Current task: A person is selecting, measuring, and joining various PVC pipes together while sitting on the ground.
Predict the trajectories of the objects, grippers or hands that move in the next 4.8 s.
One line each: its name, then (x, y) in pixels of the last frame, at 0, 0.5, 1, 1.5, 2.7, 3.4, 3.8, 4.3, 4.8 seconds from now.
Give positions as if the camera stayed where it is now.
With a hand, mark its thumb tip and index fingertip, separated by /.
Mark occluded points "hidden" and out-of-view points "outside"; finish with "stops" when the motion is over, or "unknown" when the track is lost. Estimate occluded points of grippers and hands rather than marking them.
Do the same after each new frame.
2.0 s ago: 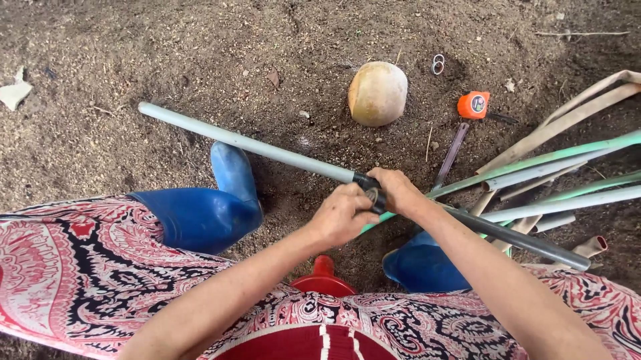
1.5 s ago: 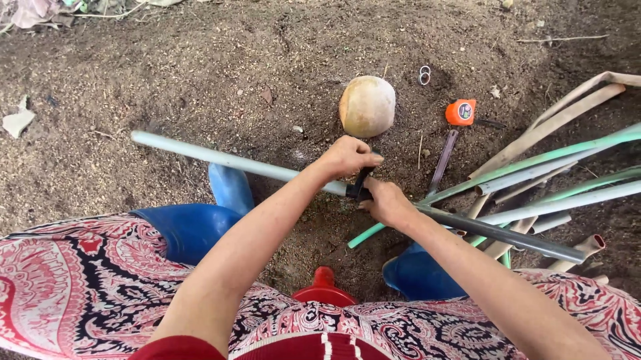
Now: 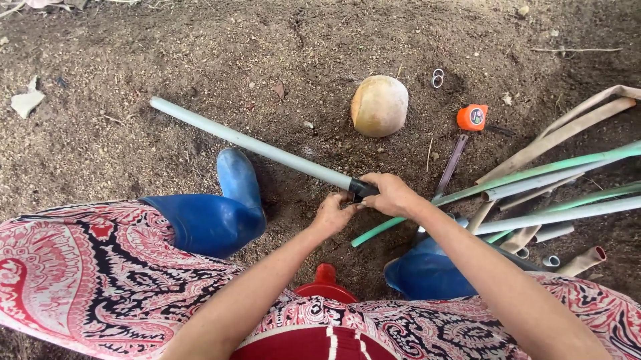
joined light and dark gray pipe: (361, 187) (366, 182) (371, 185) (367, 181) (410, 158) (440, 150) (453, 141) (447, 145) (432, 152)
black tape roll: (348, 202) (363, 201) (384, 163) (369, 152) (374, 170) (398, 162) (407, 166) (401, 166) (396, 171)
left hand: (361, 208)/(356, 203) (368, 213)/(363, 211) (386, 174)/(383, 176) (380, 146)/(369, 152) (405, 183)/(388, 151) (423, 167)/(416, 139) (423, 174)/(418, 149) (414, 165)/(414, 159) (410, 165)/(415, 161)
right hand: (362, 206)/(360, 182) (371, 195)/(367, 177) (378, 198)/(378, 191) (379, 196)/(377, 174) (420, 185)/(395, 153) (431, 169)/(423, 150) (444, 162)/(436, 135) (428, 162)/(432, 135) (419, 163)/(425, 136)

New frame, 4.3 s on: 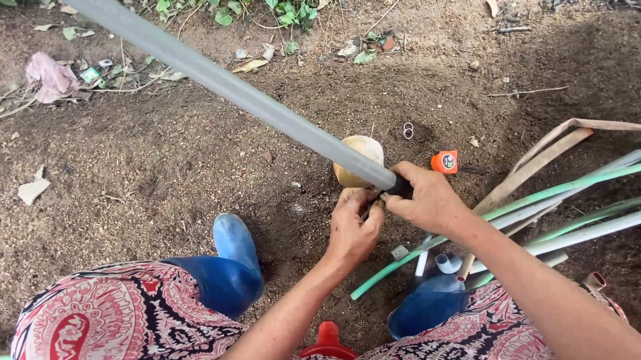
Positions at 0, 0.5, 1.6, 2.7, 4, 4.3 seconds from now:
joined light and dark gray pipe: (401, 186) (391, 192) (442, 164) (389, 201) (343, 175) (339, 179)
black tape roll: (367, 208) (363, 212) (356, 201) (351, 214) (297, 190) (295, 191)
left hand: (377, 206)/(377, 200) (373, 206)/(378, 202) (368, 203)/(370, 190) (348, 189)/(347, 181) (288, 165)/(290, 153) (285, 164)/(287, 154)
right hand: (388, 202)/(388, 179) (381, 203)/(384, 180) (429, 179)/(440, 153) (387, 215)/(383, 183) (410, 202)/(416, 187) (402, 216)/(409, 202)

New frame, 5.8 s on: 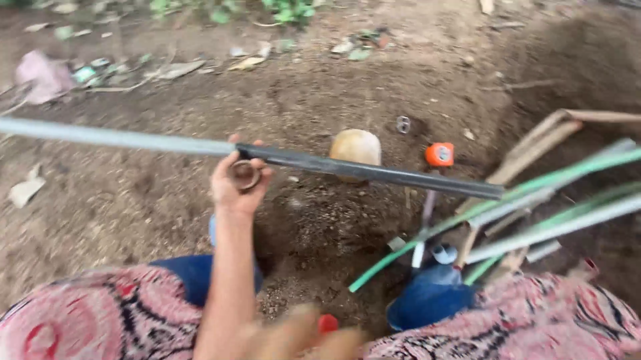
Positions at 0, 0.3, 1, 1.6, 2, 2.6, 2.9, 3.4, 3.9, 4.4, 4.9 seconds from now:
joined light and dark gray pipe: (245, 151) (245, 154) (224, 149) (215, 147) (156, 156) (165, 167) (159, 167) (150, 159) stops
black tape roll: (243, 174) (244, 178) (212, 176) (196, 177) (197, 184) (285, 188) (298, 183) (339, 183) (351, 177) (338, 186) (319, 183)
short gray PVC pipe: (551, 185) (551, 185) (551, 185) (551, 185) (551, 185) (551, 185) (551, 185) (551, 185) (551, 185) (551, 185) (528, 156)
left hand: (233, 151)/(232, 134) (227, 157)/(229, 142) (198, 154)/(200, 136) (177, 165)/(189, 154) (176, 176)/(179, 164) (277, 170)/(282, 171) (298, 170)/(299, 172) (349, 182)/(339, 165) (358, 183)/(352, 167) (346, 189)/(346, 186) (322, 172)/(325, 175)

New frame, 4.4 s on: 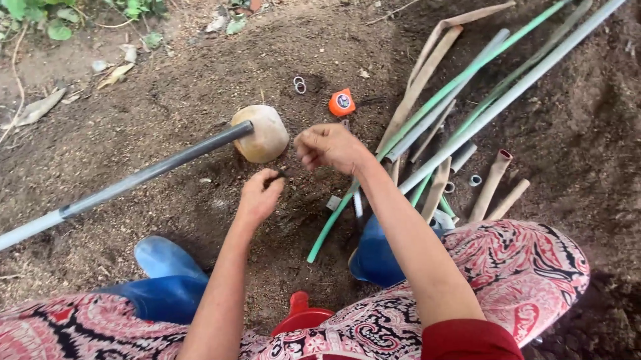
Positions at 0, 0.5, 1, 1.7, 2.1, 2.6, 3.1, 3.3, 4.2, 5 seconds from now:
joined light and dark gray pipe: (66, 212) (66, 212) (66, 212) (66, 212) (66, 212) (66, 212) (66, 212) (66, 212) (84, 227) (89, 235)
black tape roll: (272, 181) (253, 184) (250, 187) (252, 188) (257, 192) (257, 186) (242, 180) (239, 175) (231, 162) hidden
short gray PVC pipe: (448, 96) (450, 95) (466, 84) (357, 111) (391, 136) stops
short tan hose piece: (433, 131) (433, 131) (433, 131) (433, 131) (433, 131) (432, 133) (448, 138) (471, 120) (331, 125) (320, 161)
left hand: (281, 182)/(281, 178) (252, 172)/(257, 175) (248, 176)/(254, 176) (249, 179)/(253, 178) (257, 184)/(260, 181) (257, 185)/(260, 182) (245, 175)/(249, 186) (248, 171)/(242, 167) (231, 168)/(226, 163) (243, 190)/(242, 173)
right hand: (303, 134)/(301, 140) (397, 145)/(416, 147) (415, 118)/(422, 118) (291, 152)/(300, 155) (366, 102)/(371, 99) (424, 154)/(425, 148) (431, 152)/(434, 151) (453, 141)/(470, 125) (371, 113)/(353, 107) (311, 171)/(304, 160)

